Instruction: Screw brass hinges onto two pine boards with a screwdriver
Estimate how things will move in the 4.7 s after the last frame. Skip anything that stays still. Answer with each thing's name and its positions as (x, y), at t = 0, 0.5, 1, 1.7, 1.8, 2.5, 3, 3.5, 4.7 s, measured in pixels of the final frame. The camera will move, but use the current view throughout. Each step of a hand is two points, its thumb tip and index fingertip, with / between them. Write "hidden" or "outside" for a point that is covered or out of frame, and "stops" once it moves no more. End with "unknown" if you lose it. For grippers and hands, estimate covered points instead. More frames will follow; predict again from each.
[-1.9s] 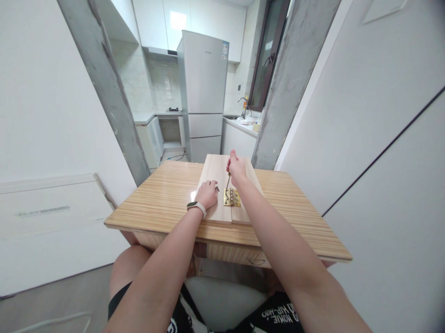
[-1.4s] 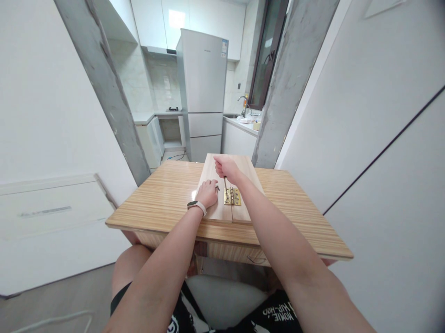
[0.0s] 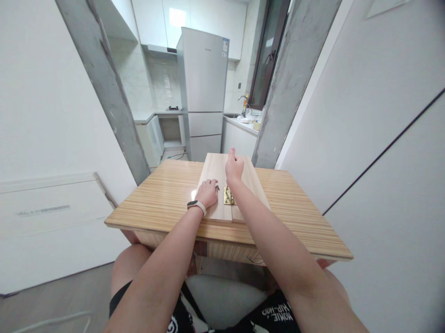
right hand: (233, 148)/(230, 163) (220, 148)/(225, 162) (218, 150)/(225, 163) unknown

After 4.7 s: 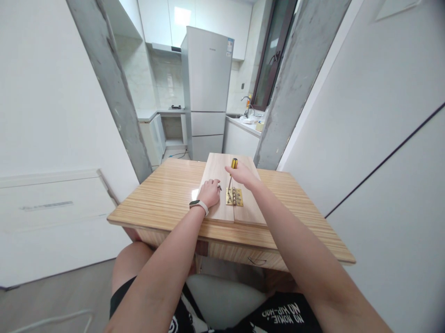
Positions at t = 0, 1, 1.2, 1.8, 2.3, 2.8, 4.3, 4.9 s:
yellow and black screwdriver: (232, 175) (232, 170) (230, 171) (236, 167) (255, 174) (254, 181) (247, 179) (250, 180)
right hand: (225, 167)/(231, 168) (232, 166)/(234, 162) (230, 168)/(232, 164) (236, 164)/(240, 161) (257, 164)/(260, 168) (254, 172)/(256, 175) (252, 163)/(254, 170) (263, 160)/(260, 168)

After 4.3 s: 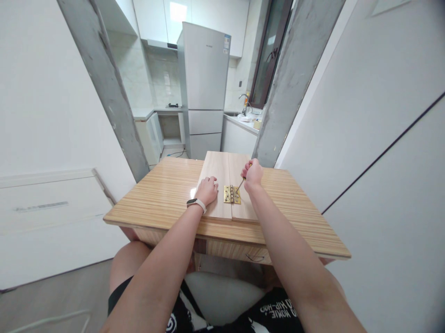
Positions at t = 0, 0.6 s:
right hand: (250, 160)/(252, 167) (261, 157)/(257, 165)

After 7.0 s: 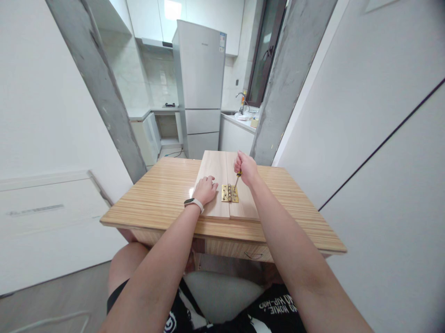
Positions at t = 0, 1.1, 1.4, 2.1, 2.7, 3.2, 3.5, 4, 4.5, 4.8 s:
right hand: (238, 149)/(242, 163) (256, 147)/(252, 161) unknown

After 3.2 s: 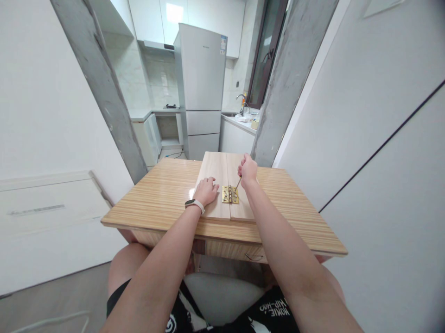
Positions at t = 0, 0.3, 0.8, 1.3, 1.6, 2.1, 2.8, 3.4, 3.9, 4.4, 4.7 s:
right hand: (244, 152)/(245, 163) (241, 158)/(244, 166) (242, 170)/(252, 174) (245, 174)/(252, 177) (242, 174)/(251, 176) (241, 173)/(248, 175) (239, 174)/(248, 173) (232, 170)/(244, 176) (240, 176)/(241, 171) (239, 169)/(247, 173) (242, 175)/(242, 173)

